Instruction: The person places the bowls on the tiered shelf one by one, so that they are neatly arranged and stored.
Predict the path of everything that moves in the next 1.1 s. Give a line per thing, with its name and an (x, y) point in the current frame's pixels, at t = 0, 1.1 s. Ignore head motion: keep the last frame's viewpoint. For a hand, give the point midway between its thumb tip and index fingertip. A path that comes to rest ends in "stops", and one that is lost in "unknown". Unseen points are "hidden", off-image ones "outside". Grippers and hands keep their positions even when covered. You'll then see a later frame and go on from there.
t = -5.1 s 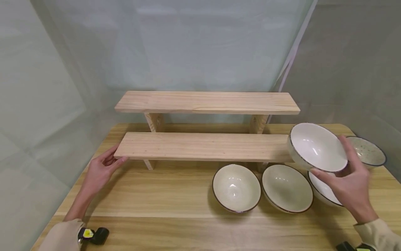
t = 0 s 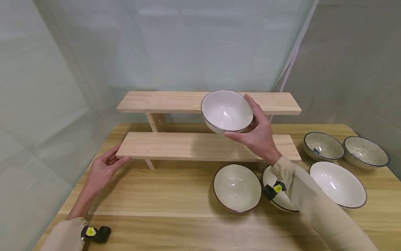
white floral bowl with brown rim: (227, 112) (212, 108)
right hand: (229, 115) (214, 109)

